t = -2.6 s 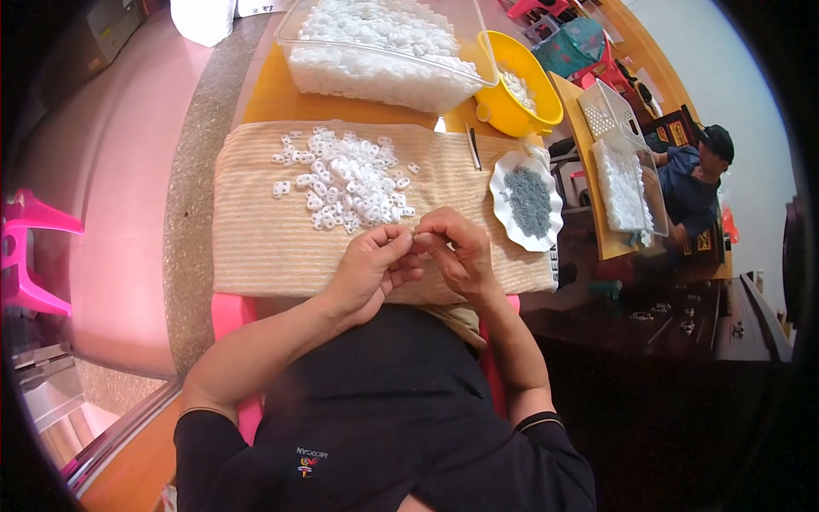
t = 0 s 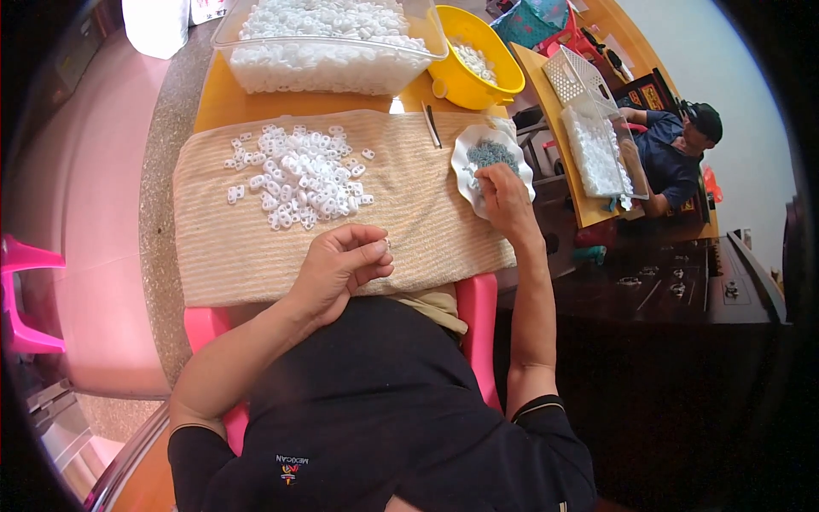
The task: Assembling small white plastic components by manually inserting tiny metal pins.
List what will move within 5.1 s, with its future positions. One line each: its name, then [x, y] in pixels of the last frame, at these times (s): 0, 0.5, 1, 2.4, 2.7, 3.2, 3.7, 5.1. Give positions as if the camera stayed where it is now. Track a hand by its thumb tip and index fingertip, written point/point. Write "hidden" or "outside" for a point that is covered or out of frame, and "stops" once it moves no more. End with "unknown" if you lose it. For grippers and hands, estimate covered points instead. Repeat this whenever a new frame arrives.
right hand: [485, 180]/[482, 174] [475, 172]/[478, 164] [479, 169]/[480, 162] [401, 229]/[398, 224] [399, 231]/[395, 230] [396, 222]/[395, 225] [392, 230]/[391, 230] [391, 231]/[389, 232]

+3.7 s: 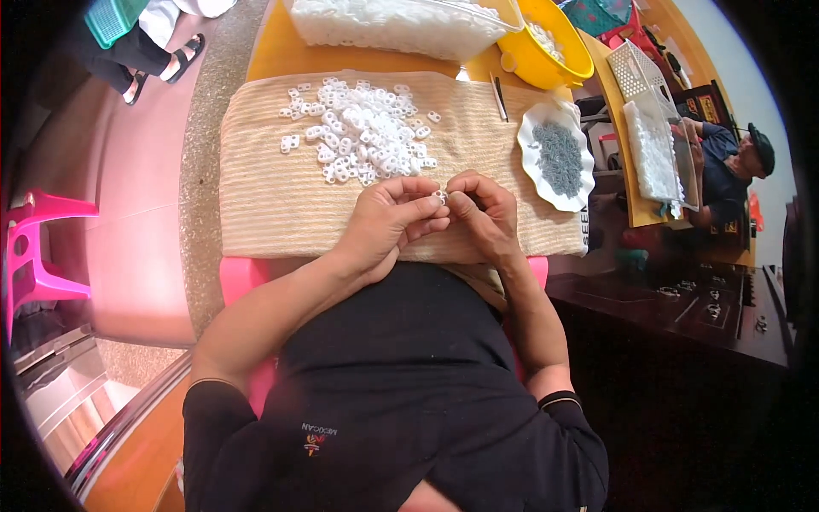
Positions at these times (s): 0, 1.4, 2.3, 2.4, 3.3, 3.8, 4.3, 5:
white plastic shell with holes: hidden hidden hidden hidden hidden hidden [461, 138] [448, 160]
right hand: [452, 196]/[450, 197] [450, 197]/[448, 198] [446, 198]/[442, 207] [446, 198]/[442, 208] [454, 174]/[451, 176] [433, 138]/[430, 129] [469, 142]/[463, 137] [453, 165]/[449, 155]

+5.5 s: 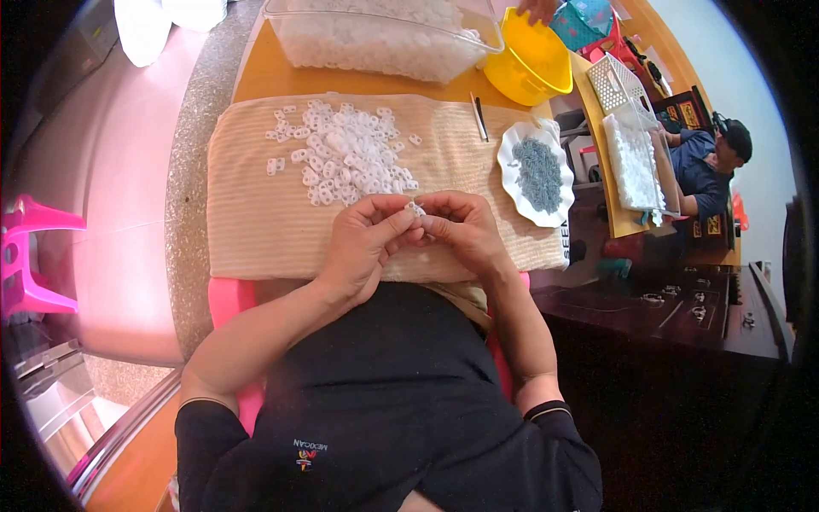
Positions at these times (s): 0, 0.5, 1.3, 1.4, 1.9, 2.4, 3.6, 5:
small white plastic piece: [412, 207] [416, 214] [417, 217] [418, 218] [419, 218] [420, 219] [430, 223] [557, 83]
white plastic shell with holes: [421, 214] [425, 220] [433, 211] [434, 212] [435, 212] [428, 217] [432, 222] [557, 83]
left hand: [406, 212]/[408, 205] [409, 217]/[412, 208] [411, 219]/[412, 212] [412, 219]/[412, 212] [414, 221]/[414, 214] [415, 221]/[416, 214] [424, 225]/[423, 218] [421, 220]/[425, 220]
right hand: [424, 219]/[413, 204] [427, 230]/[414, 212] [435, 222]/[427, 201] [436, 222]/[428, 202] [437, 222]/[430, 203] [432, 228]/[424, 208] [435, 234]/[427, 212] [552, 91]/[553, 86]

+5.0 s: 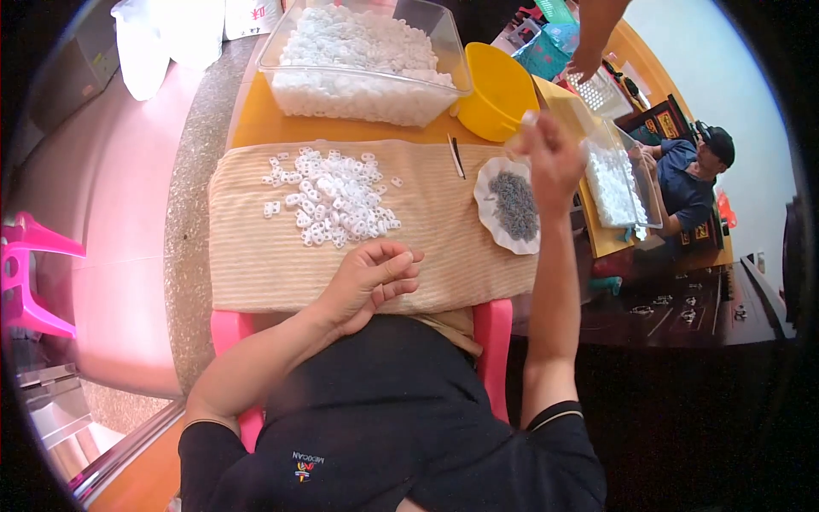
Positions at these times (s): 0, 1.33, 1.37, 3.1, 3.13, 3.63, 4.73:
small white plastic piece: hidden hidden hidden [409, 251] [409, 252] [412, 265] [412, 267]
left hand: [406, 255]/[411, 255] [421, 273]/[423, 270] [421, 273]/[423, 270] [401, 252]/[406, 250] [401, 252]/[406, 250] [411, 271]/[413, 258] [412, 273]/[411, 265]
right hand: [524, 127]/[525, 122] [405, 203]/[404, 193] [402, 201]/[401, 191] [416, 255]/[412, 246] [416, 255]/[412, 246] [497, 210]/[498, 197] [500, 209]/[500, 201]

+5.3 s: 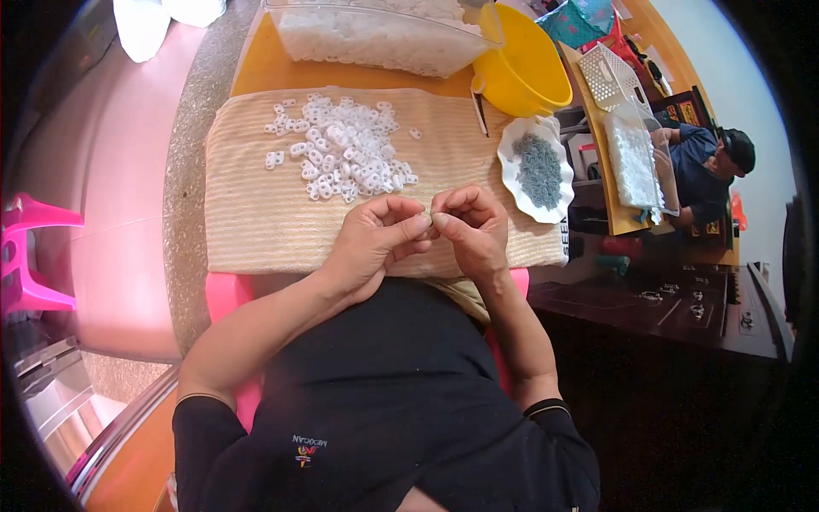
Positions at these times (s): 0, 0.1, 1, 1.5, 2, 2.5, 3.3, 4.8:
right hand: [438, 219]/[450, 206] [438, 219]/[449, 206] [433, 221]/[429, 216] [433, 220]/[428, 216] [428, 219]/[422, 215] [429, 217]/[422, 212] [525, 178]/[524, 175] [431, 222]/[427, 220]

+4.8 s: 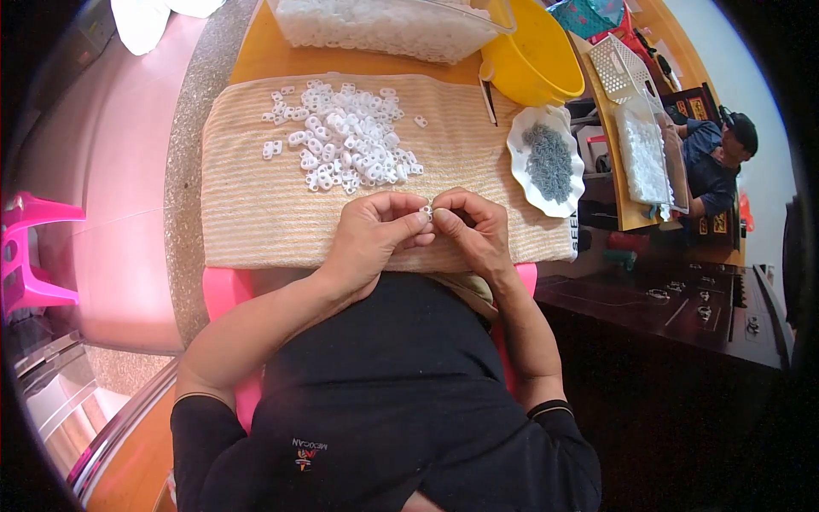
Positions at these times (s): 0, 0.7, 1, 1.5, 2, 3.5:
left hand: [423, 213]/[426, 207] [423, 217]/[424, 208] [424, 220]/[425, 210] [423, 215]/[425, 207] [415, 209]/[417, 199] [410, 203]/[414, 195]
right hand: [437, 214]/[433, 211] [436, 216]/[432, 219] [436, 215]/[430, 220] [438, 213]/[432, 218] [437, 179]/[434, 164] [430, 170]/[426, 157]

